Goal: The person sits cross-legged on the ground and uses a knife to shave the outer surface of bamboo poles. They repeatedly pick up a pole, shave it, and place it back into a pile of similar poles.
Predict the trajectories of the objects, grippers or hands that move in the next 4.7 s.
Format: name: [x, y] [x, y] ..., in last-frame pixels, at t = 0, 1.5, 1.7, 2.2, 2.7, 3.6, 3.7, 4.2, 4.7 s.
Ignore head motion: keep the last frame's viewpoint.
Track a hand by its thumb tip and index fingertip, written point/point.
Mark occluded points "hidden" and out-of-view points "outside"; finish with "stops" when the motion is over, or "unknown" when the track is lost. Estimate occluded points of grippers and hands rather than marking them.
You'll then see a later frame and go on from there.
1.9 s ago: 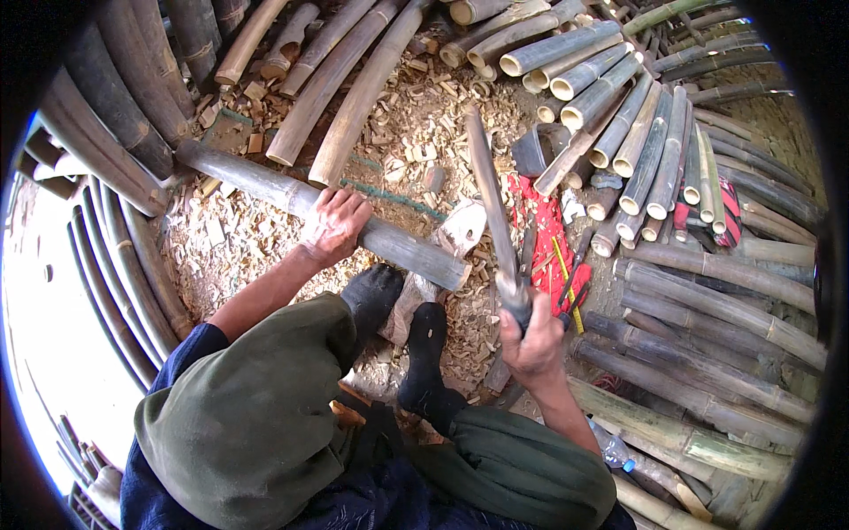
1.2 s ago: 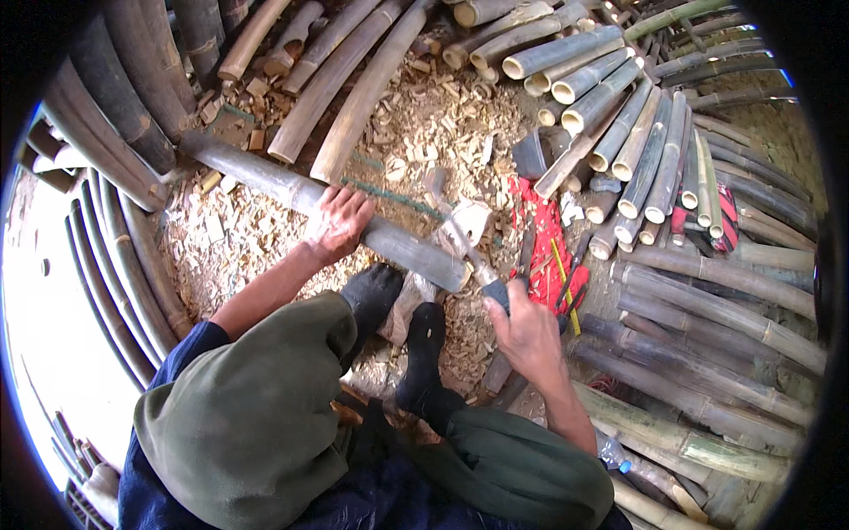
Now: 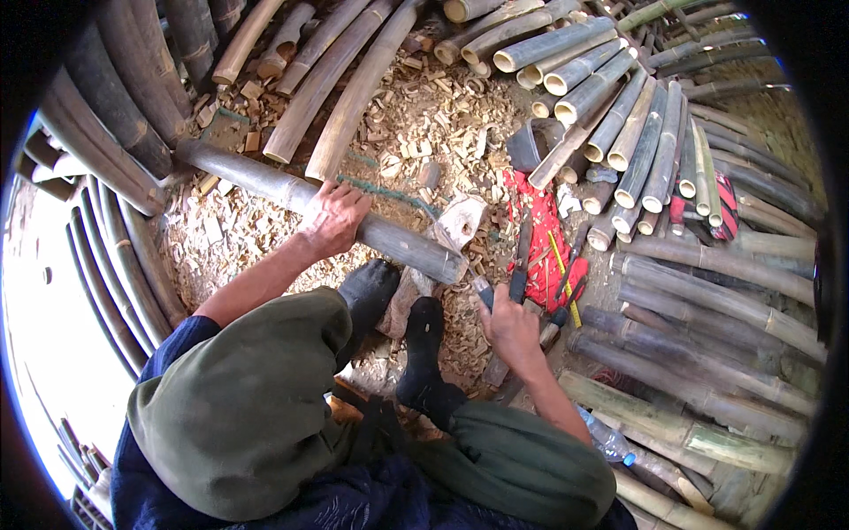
dark grey bamboo pole: [320, 207] [316, 211] [320, 209] [312, 210] [308, 216] [442, 40] [446, 128] [325, 218] [317, 219]
long knife with dark handle: [478, 281] [468, 240] [469, 269] [467, 262] [454, 286] [450, 267] [451, 266] [531, 286] [487, 267]
left hand: [348, 218]/[355, 210] [347, 226]/[355, 203] [350, 225]/[359, 203] [342, 238]/[353, 207] [282, 199]/[273, 208] [431, 118]/[421, 62] [415, 170]/[423, 117] [315, 230]/[335, 212] [335, 245]/[357, 215]
right hand: [484, 304]/[500, 299] [485, 300]/[505, 293] [485, 309]/[503, 301] [475, 306]/[490, 294] [452, 315]/[469, 290] [449, 314]/[466, 287] [450, 316]/[468, 287] [499, 317]/[502, 313] [470, 314]/[485, 299]

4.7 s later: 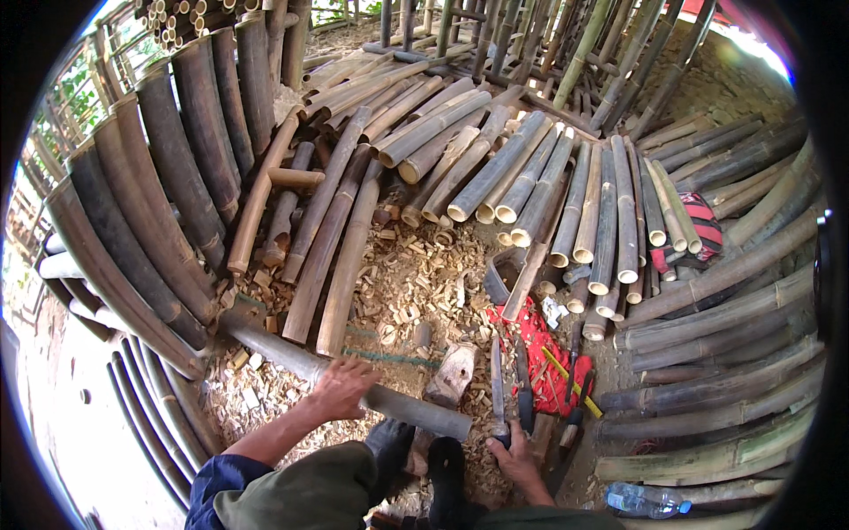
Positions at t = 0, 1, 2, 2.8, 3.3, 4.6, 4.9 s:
long knife with dark handle: [499, 397] [474, 406] [461, 395] [477, 401] [469, 389] [460, 387] [472, 401]
left hand: [361, 403]/[375, 377] [360, 396]/[373, 374] [369, 388]/[375, 376] [372, 385]/[377, 377] [368, 399]/[378, 368] [367, 386]/[371, 376] [368, 378]/[374, 366]
right hand: [491, 441]/[504, 425] [488, 444]/[498, 433] [479, 426]/[492, 416] [489, 424]/[501, 414] [486, 426]/[500, 416] [483, 423]/[492, 407] [491, 422]/[501, 408]

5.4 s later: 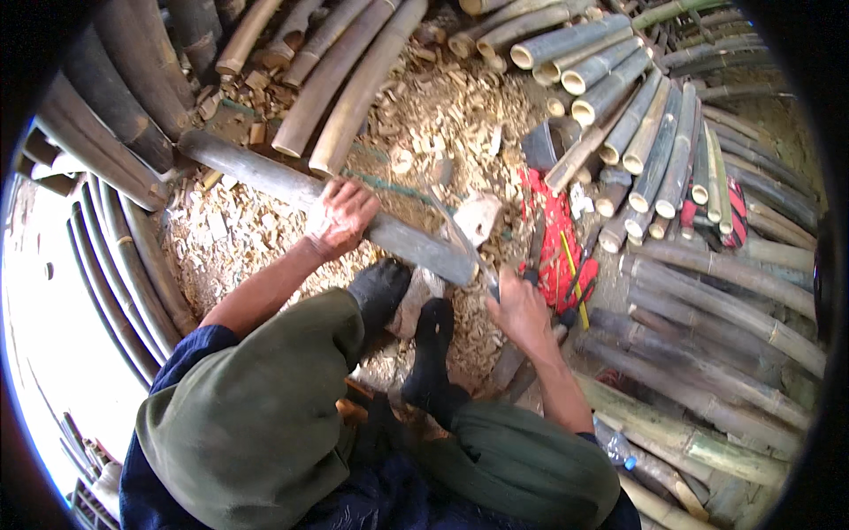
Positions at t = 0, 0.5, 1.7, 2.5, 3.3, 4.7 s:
long knife with dark handle: [472, 254] [477, 246] [481, 267] [485, 262] [488, 229] [508, 260]
left hand: [365, 221]/[372, 205] [355, 240]/[368, 204] [363, 217]/[371, 206] [363, 221]/[374, 202] [351, 237]/[358, 217] [361, 217]/[364, 205]

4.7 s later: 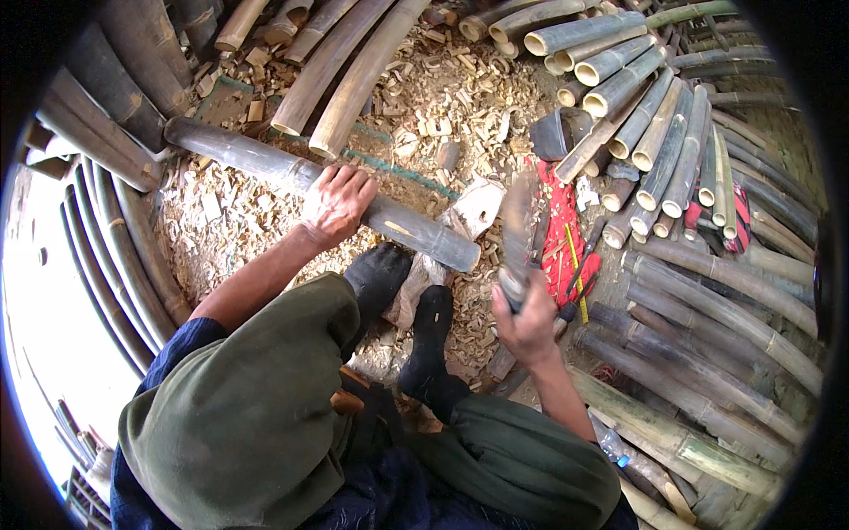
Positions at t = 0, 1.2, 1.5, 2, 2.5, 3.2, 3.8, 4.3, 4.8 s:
long knife with dark handle: [516, 252] [491, 205] [486, 254] [487, 235] [478, 211] [489, 251] [479, 217] [509, 192] [509, 249]
left hand: [364, 198]/[368, 186] [350, 201]/[360, 188] [357, 195]/[366, 183] [355, 201]/[367, 184] [349, 226]/[360, 190] [352, 212]/[368, 194] [362, 209]/[372, 192] stops
right hand: [491, 285]/[514, 275] [499, 280]/[523, 266] [498, 291]/[516, 283] [504, 284]/[523, 273] [499, 278]/[520, 267] [501, 301]/[521, 294] [500, 288]/[523, 279] [506, 289]/[528, 276] [499, 290]/[517, 281]

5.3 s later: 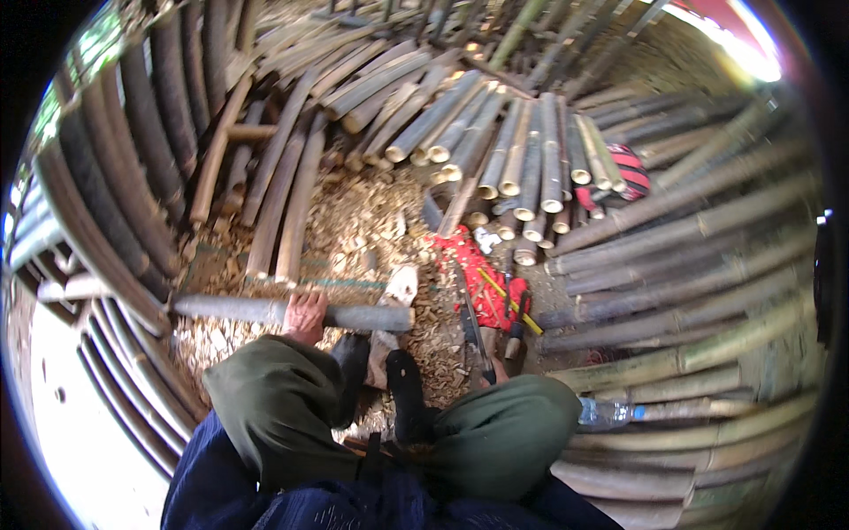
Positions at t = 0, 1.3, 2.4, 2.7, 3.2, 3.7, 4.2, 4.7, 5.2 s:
dark grey bamboo pole: [295, 314] [247, 207] [212, 318] [215, 328] [209, 326] [199, 303] [242, 209] [301, 159] [347, 199]
long knife with dark handle: [476, 331] [413, 289] [317, 259] [288, 297] [289, 294] [395, 301] [603, 309] [488, 345] [428, 359]
left hand: [314, 319]/[318, 306] [253, 210]/[232, 169] [209, 366]/[175, 284] [214, 377]/[182, 291] [228, 366]/[194, 287] [220, 342]/[171, 262] [251, 226]/[235, 158] [338, 291]/[319, 254] [345, 288]/[332, 278]
right hand: [480, 377]/[490, 357] [394, 359]/[400, 345] [321, 357]/[335, 336] [306, 361]/[324, 349] [304, 366]/[325, 357] [389, 344]/[391, 343] [595, 360]/[605, 337] [458, 392]/[471, 381] [435, 406]/[451, 385]

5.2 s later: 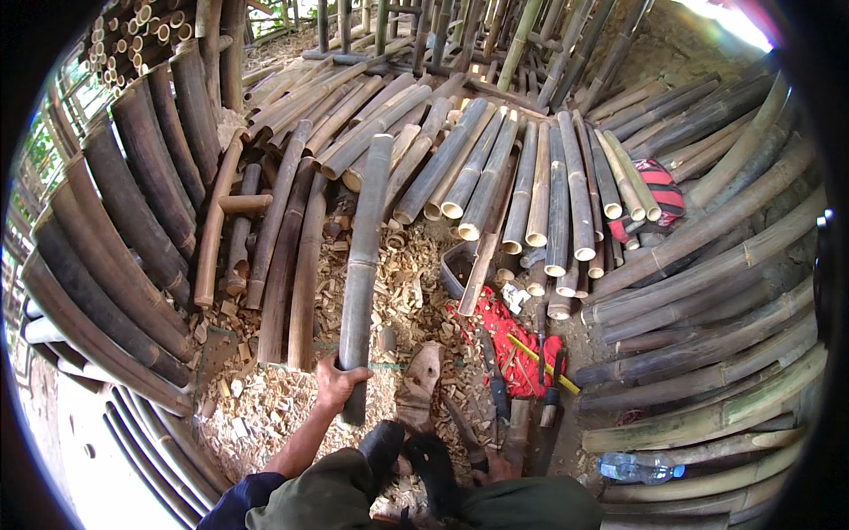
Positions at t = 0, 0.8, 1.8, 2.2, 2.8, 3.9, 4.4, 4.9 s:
dark grey bamboo pole: [362, 272] [439, 177] [452, 167] [466, 149] stops
grey-brown bamboo pole: [374, 127] [374, 127] [374, 127] [374, 127] [375, 129] [433, 328] [342, 346] [313, 390]
left hand: [368, 371]/[355, 358] [365, 284]/[348, 267] [251, 378]/[230, 371] [249, 380]/[229, 373] [252, 381]/[229, 373] [416, 302]/[418, 310] [342, 334]/[335, 333] [303, 377]/[305, 382]
right hand: [471, 473]/[488, 450] [473, 472]/[484, 454] [403, 250]/[390, 241] [418, 200]/[418, 195] [350, 179]/[353, 164] [522, 452]/[528, 431] [485, 451]/[499, 437] [477, 454]/[489, 437]

